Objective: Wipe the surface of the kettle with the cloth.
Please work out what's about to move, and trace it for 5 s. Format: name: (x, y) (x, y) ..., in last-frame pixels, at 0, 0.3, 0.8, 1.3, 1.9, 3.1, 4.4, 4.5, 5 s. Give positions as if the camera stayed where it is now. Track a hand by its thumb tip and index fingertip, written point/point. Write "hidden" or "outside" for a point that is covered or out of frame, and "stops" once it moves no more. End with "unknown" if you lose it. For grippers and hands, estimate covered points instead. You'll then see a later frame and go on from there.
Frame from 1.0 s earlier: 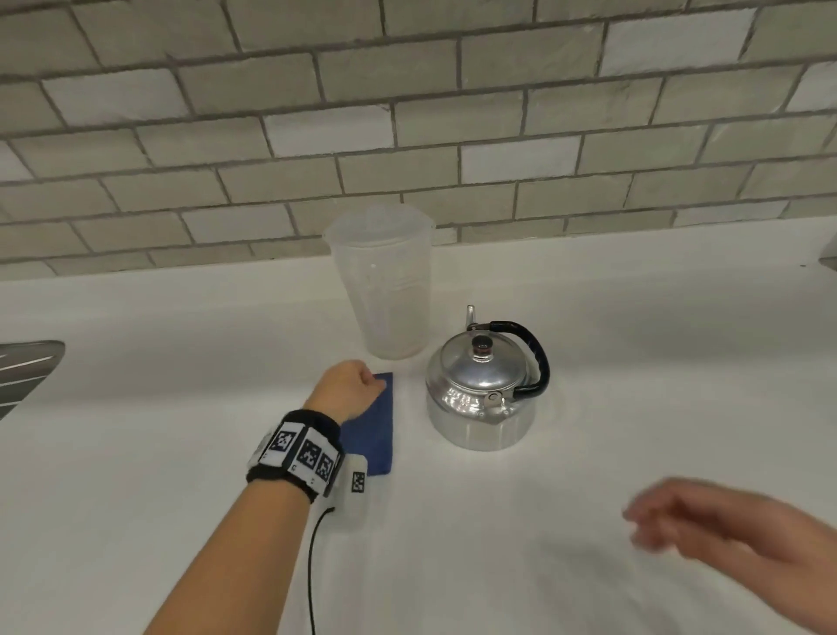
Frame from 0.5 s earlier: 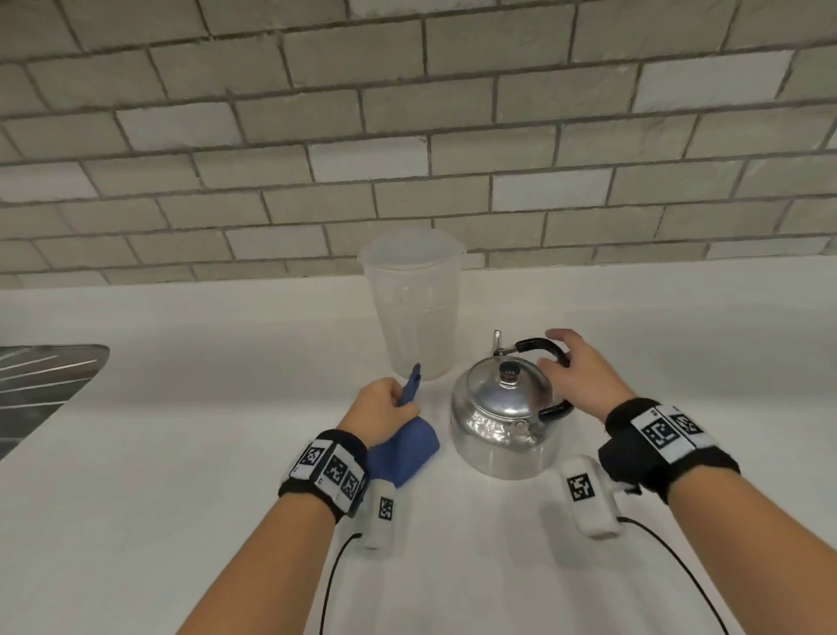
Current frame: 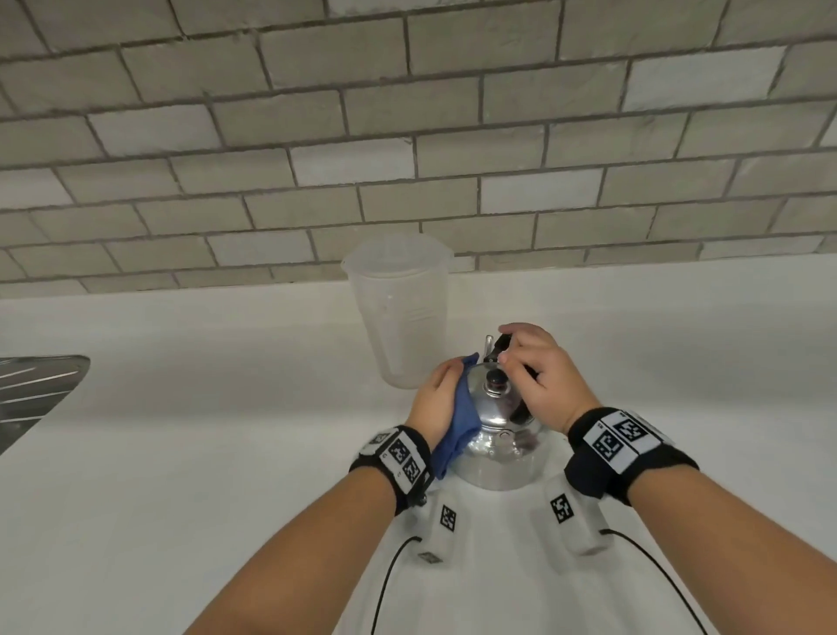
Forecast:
blue cloth: (459, 419) (473, 433) (443, 408) (438, 420) (453, 427) (455, 431) (448, 427) (472, 429) (490, 425)
silver kettle with black handle: (501, 429) (499, 427) (493, 424) (482, 421) (490, 413) (488, 408) (483, 413) (492, 414) (513, 414)
left hand: (464, 363)/(479, 361) (448, 382)/(458, 367) (452, 359)/(466, 371) (432, 373)/(447, 376) (435, 372)/(449, 370) (443, 380)/(440, 368) (409, 396)/(412, 402) (427, 393)/(399, 400) (454, 378)/(450, 361)
right hand: (503, 351)/(505, 379) (501, 352)/(500, 381) (497, 421)/(507, 377) (429, 388)/(466, 370) (449, 344)/(459, 363) (526, 343)/(517, 357) (449, 383)/(491, 350) (453, 378)/(491, 349) (466, 372)/(485, 352)

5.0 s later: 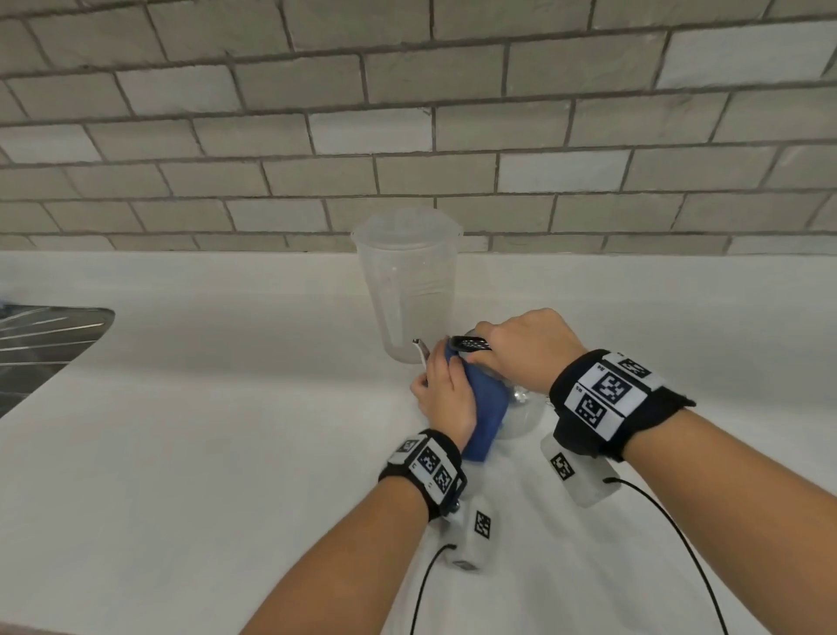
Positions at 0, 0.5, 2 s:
blue cloth: (485, 403) (495, 406) (388, 411)
silver kettle with black handle: (510, 395) (501, 380) (497, 391)
left hand: (452, 354)/(452, 338) (463, 369)/(468, 352) (391, 432)/(393, 391)
right hand: (463, 349)/(484, 331) (469, 321)/(492, 327) (466, 337)/(483, 342)

